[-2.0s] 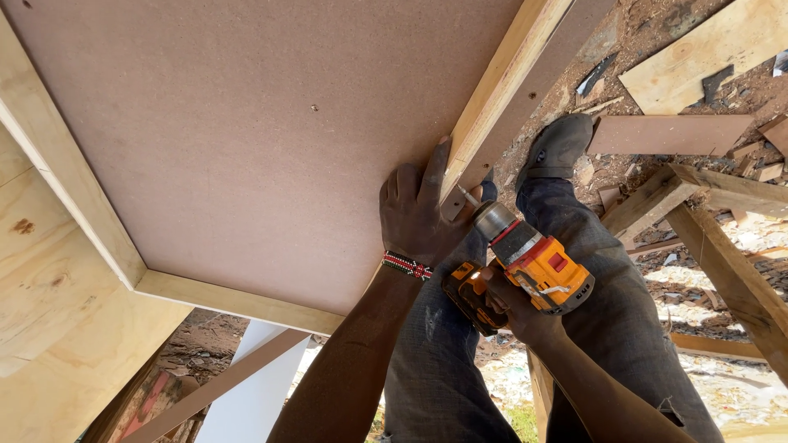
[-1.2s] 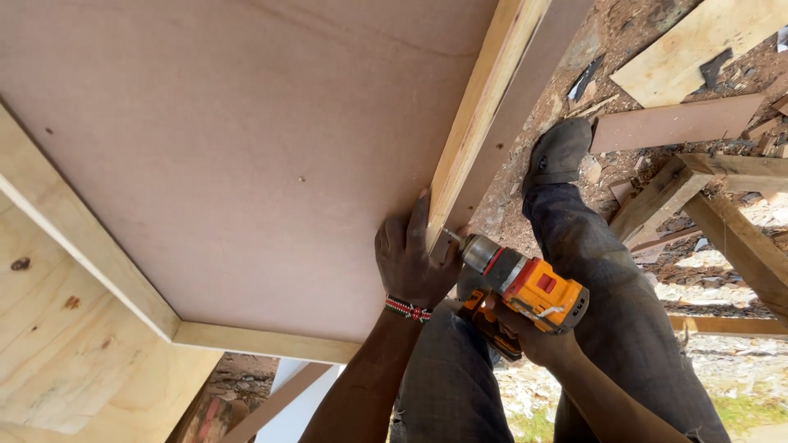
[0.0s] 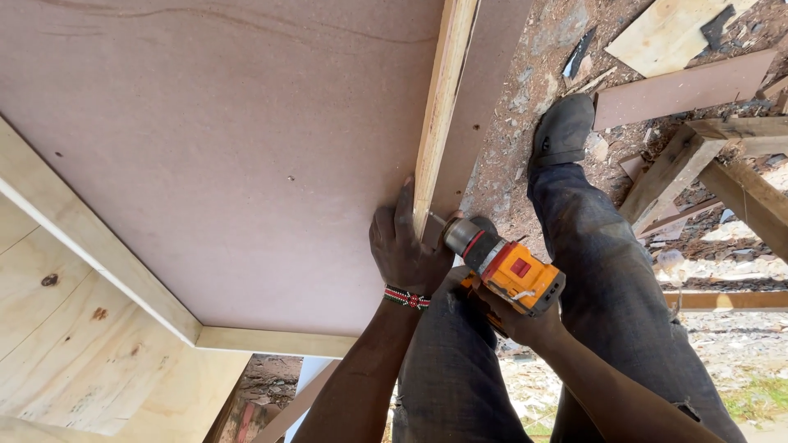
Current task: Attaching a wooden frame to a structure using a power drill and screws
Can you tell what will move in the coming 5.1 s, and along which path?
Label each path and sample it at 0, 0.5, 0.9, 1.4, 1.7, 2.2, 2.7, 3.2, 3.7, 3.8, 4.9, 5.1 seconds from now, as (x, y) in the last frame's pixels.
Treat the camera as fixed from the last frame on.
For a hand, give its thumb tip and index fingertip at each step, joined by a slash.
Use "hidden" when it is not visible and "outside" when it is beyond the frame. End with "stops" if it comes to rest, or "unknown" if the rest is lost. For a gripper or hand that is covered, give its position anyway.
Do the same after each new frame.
orange cordless drill: (502, 267) (512, 263) (624, 293) (776, 306) outside hidden hidden hidden hidden hidden hidden hidden
left hand: (461, 214)/(408, 181) (466, 214)/(411, 181) (435, 206)/(390, 198) (440, 214)/(411, 197) (461, 207)/(413, 191) outside unknown
right hand: (478, 263)/(488, 273) (484, 271)/(497, 297) (577, 294)/(575, 310) (708, 305)/(690, 281) outside/(758, 205) unknown

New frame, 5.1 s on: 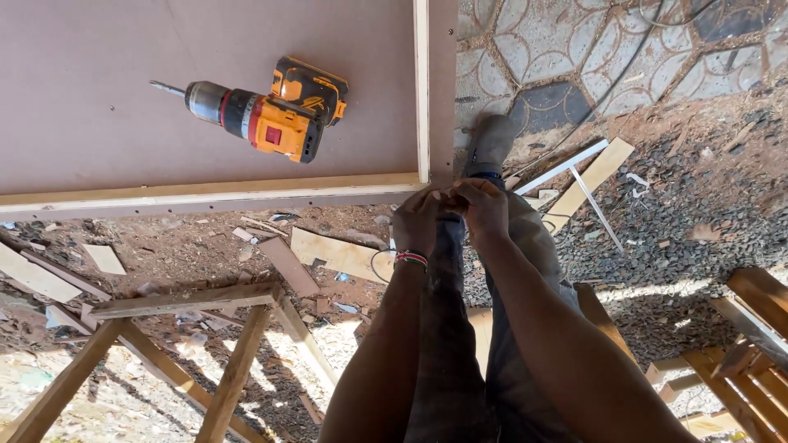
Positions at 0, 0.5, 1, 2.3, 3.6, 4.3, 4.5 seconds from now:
orange cordless drill: (270, 118) (270, 118) (270, 118) (270, 118) (270, 118) (270, 118) (290, 116)
long metal screw: (446, 197) (437, 163) (438, 161) outside hidden (360, 82) (384, 166)
left hand: (434, 192)/(436, 187) (410, 205)/(386, 153) (407, 207)/(387, 151) outside outside (342, 85)/(346, 65) (359, 178)/(374, 163)
right hand: (458, 182)/(454, 183) (453, 156)/(454, 161) (454, 153)/(456, 160) outside outside (369, 75)/(363, 60) (309, 122)/(247, 74)

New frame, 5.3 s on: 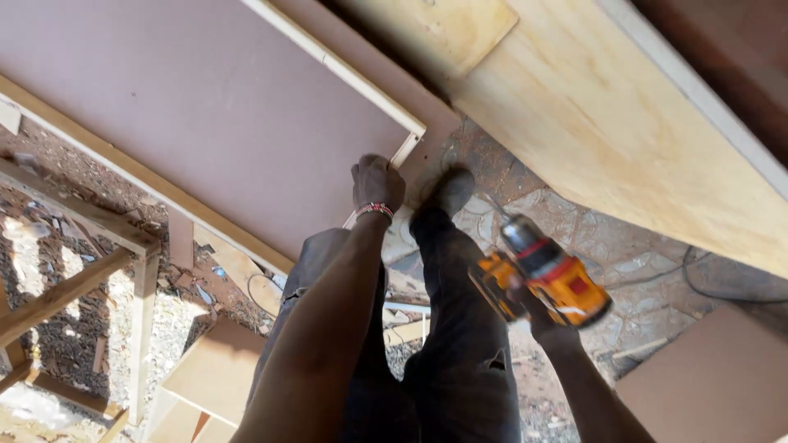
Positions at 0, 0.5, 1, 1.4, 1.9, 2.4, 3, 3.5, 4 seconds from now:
orange cordless drill: (544, 273) (525, 242) (484, 201) (470, 211) (455, 209) (453, 209) stops
long metal screw: hidden hidden hidden (422, 148) (411, 158) (407, 155) stops
left hand: (390, 166)/(389, 170) (386, 164)/(385, 167) (419, 142)/(428, 148) (426, 149)/(439, 147) (418, 156)/(424, 155) (414, 155)/(421, 156) (415, 155)/(417, 158) (415, 158)/(416, 161) (411, 153)/(417, 161)
right hand: (504, 273)/(514, 263) (495, 246)/(509, 250) (461, 198)/(457, 221) (450, 211)/(445, 208) (436, 209)/(426, 200) (437, 211)/(424, 202) (431, 212)/(423, 215) stops

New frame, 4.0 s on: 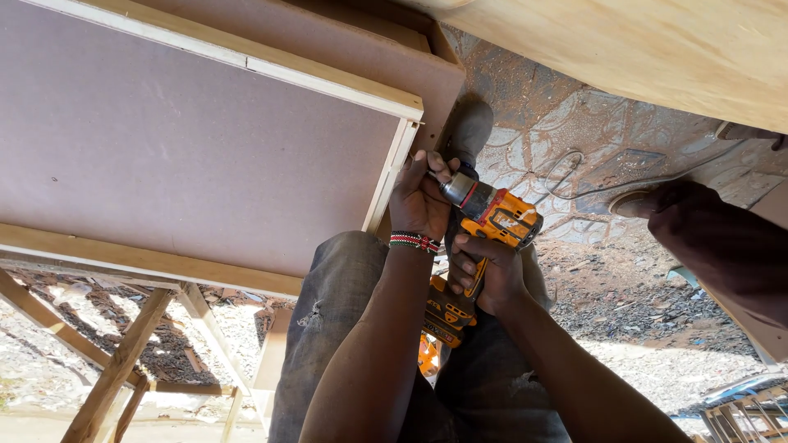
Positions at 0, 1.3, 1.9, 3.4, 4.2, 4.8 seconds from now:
left hand: (422, 152)/(433, 163) (427, 148)/(431, 144) (430, 150)/(428, 155) (392, 138)/(387, 134) (403, 123)/(395, 127) (395, 135)/(389, 141)
right hand: (466, 237)/(459, 244) (472, 244)/(455, 253) (476, 244)/(463, 260) (484, 251)/(458, 252) (483, 251)/(450, 241) (463, 245)/(444, 238)

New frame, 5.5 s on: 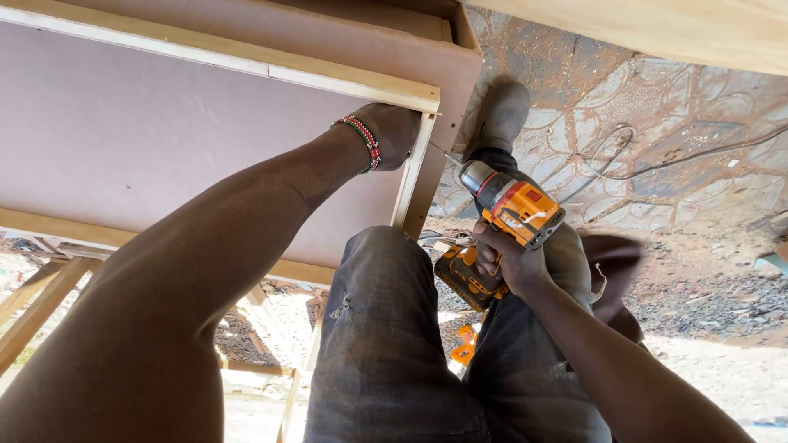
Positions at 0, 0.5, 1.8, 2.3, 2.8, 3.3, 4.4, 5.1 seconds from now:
orange cordless drill: (507, 215) (507, 215) (504, 207) (499, 205) (505, 199) (505, 203) (507, 208) (510, 211)
left hand: (402, 152)/(404, 129) (405, 153)/(406, 130) (408, 144)/(412, 124) (411, 127)/(410, 126) (407, 143)/(410, 120) (401, 133)/(404, 124) (421, 150)/(415, 159) (435, 143)/(449, 131)
right hand: (479, 228)/(469, 227) (478, 229)/(470, 226) (473, 222)/(465, 221) (486, 228)/(456, 213) (482, 206)/(466, 225) (492, 210)/(467, 230) (488, 214)/(466, 232) (477, 221)/(468, 240)

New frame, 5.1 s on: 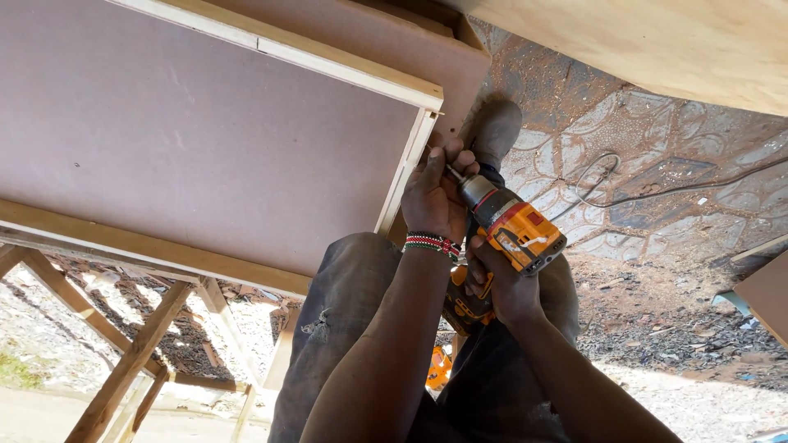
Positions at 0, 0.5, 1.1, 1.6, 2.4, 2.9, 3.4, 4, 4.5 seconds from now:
left hand: (438, 153)/(453, 142) (440, 160)/(445, 148) (435, 165)/(447, 162) (436, 165)/(448, 170) (442, 164)/(437, 154) (442, 166)/(435, 150) (445, 168)/(436, 155) (442, 165)/(438, 159) (447, 178)/(449, 189)
right hand: (475, 238)/(464, 257) (483, 253)/(472, 261) (480, 260)/(460, 240) (471, 253)/(469, 263) (478, 247)/(467, 258) (477, 253)/(464, 257) (478, 255)/(463, 257) (482, 257)/(462, 256) (488, 258)/(463, 255)

